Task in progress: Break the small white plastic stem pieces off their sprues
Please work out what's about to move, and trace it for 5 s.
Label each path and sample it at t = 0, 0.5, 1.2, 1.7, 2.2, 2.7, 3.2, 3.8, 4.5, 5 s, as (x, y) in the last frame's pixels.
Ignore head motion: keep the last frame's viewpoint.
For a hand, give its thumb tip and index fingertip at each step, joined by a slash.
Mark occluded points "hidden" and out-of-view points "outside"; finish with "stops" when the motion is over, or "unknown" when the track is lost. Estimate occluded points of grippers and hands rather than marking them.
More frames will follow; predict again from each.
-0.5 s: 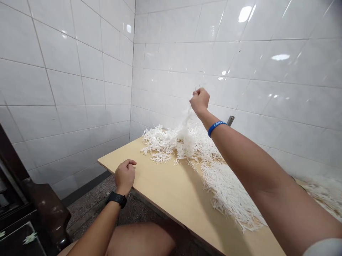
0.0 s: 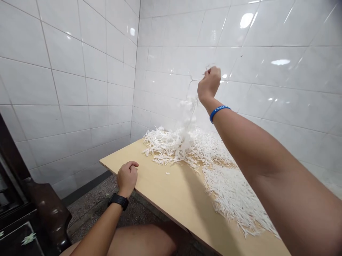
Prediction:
branched white plastic sprue: (199, 78) (200, 78) (191, 111) (207, 121) (232, 172) (191, 185) (182, 198) (183, 201) (179, 127) (172, 120)
small cluster of white plastic stems: hidden hidden hidden hidden hidden (205, 187) (195, 189) (191, 177) (199, 184) (203, 208)
left hand: (132, 168)/(137, 168) (134, 167)/(139, 166) (171, 182)/(172, 175) (194, 253)/(190, 239) (189, 253)/(196, 250) (191, 175)/(190, 181) (183, 168)/(179, 172) (196, 173)/(191, 175) (181, 130)/(181, 132) (178, 119)/(176, 121)
right hand: (208, 75)/(203, 77) (205, 71)/(202, 73) (193, 110)/(195, 110) (211, 119)/(211, 120) (227, 173)/(226, 178) (198, 195)/(196, 197) (194, 202)/(191, 199) (187, 185)/(184, 170) (199, 188)/(200, 190) (202, 202)/(202, 213)

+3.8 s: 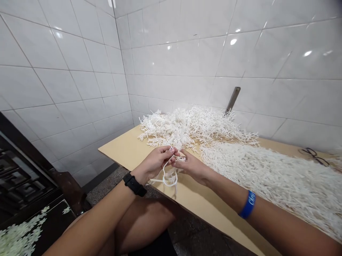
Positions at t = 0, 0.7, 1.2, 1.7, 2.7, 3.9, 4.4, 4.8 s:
branched white plastic sprue: (168, 178) (167, 106) (162, 100) hidden hidden hidden hidden hidden
small cluster of white plastic stems: (179, 156) (186, 161) (190, 183) (193, 172) (192, 175) (190, 173) (191, 172) (180, 190)
left hand: (178, 151)/(176, 154) (169, 109)/(169, 112) (169, 98)/(168, 101) unknown
right hand: (172, 163)/(174, 150) (186, 165)/(188, 167) (188, 178)/(190, 187) (193, 174)/(191, 167) (198, 177)/(192, 166) (191, 178)/(188, 172) (194, 173)/(193, 166) (186, 182)/(185, 184)

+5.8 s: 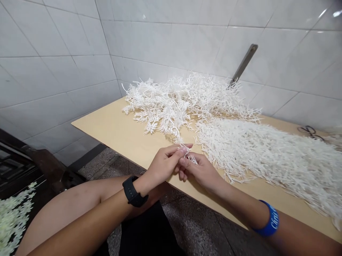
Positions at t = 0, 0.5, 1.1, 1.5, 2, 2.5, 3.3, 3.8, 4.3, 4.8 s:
small cluster of white plastic stems: (189, 155) (196, 155) (206, 149) (204, 159) (215, 153) (206, 153) (190, 161) (189, 162) (187, 162) (186, 166)
left hand: (188, 149)/(194, 152) (191, 146)/(194, 144) (208, 149)/(209, 148) (184, 126)/(189, 136) (214, 140)/(217, 146) (202, 146)/(209, 140) (190, 162)/(191, 160) (195, 174)/(195, 152) (192, 170)/(197, 151) (190, 161)/(199, 165)
right hand: (179, 157)/(179, 167) (195, 156)/(191, 169) (202, 148)/(202, 166) (197, 157)/(196, 177) (208, 146)/(202, 165) (210, 151)/(198, 154) (195, 157)/(188, 154) (185, 161)/(187, 167) (186, 163)/(186, 174) (186, 169)/(191, 182)

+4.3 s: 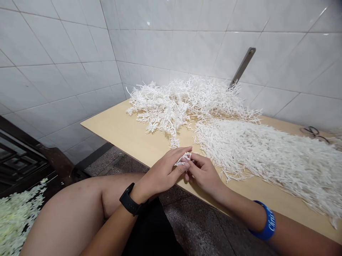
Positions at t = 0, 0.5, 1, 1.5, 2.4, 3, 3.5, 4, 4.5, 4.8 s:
small cluster of white plastic stems: (184, 159) (183, 162) (182, 162) (185, 165) (183, 181) (194, 156) (174, 199) (194, 149) (311, 87) hidden
left hand: (188, 165)/(194, 148) (186, 157)/(196, 161) (184, 149)/(192, 161) (185, 149)/(195, 156) (201, 138)/(208, 137) (198, 154)/(201, 155) (184, 134)/(184, 137) (170, 137)/(174, 134) (150, 134)/(152, 131) (150, 142)/(151, 137)
right hand: (183, 158)/(184, 170) (183, 165)/(188, 177) (181, 162)/(185, 173) (180, 166)/(190, 183) (184, 182)/(191, 196) (192, 155)/(190, 174) (177, 198)/(175, 207) (194, 145)/(187, 148) (232, 91)/(237, 54) (189, 115)/(187, 112)

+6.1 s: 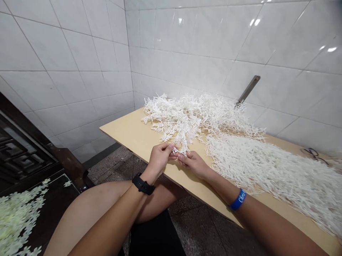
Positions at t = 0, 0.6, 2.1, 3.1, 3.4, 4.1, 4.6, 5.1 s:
tangled sprig of white plastic stems: (181, 149) (180, 150) (187, 147) (187, 150) (190, 147) (179, 146) (198, 145) (178, 151)
left hand: (176, 145)/(176, 149) (176, 146)/(176, 151) (179, 150)/(182, 147) (164, 139)/(169, 145) (177, 153)/(180, 147) (151, 137)/(155, 139) (160, 142)/(164, 143) (182, 151)/(182, 159)
right hand: (178, 155)/(184, 167) (179, 154)/(187, 167) (187, 146)/(184, 155) (182, 154)/(184, 167) (190, 141)/(183, 147) (180, 143)/(173, 144) (200, 139)/(195, 143) (175, 152)/(176, 167)

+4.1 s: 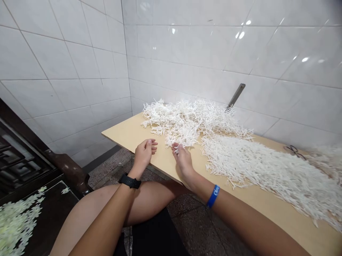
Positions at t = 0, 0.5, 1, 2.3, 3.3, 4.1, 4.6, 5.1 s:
tangled sprig of white plastic stems: (178, 147) (195, 145) (178, 151) (181, 151) (176, 146) (178, 148) (192, 140) (186, 149)
left hand: (152, 140)/(156, 142) (160, 143)/(164, 145) (181, 151)/(181, 158) (158, 136)/(165, 138) (182, 151)/(180, 151) (178, 153)/(180, 161) (179, 159)/(183, 159) (175, 157)/(183, 151)
right hand: (179, 144)/(172, 145) (196, 140)/(192, 144) (175, 152)/(176, 166) (182, 144)/(176, 146) (177, 152)/(178, 158) (178, 152)/(178, 161) (194, 136)/(195, 143) (186, 143)/(182, 146)

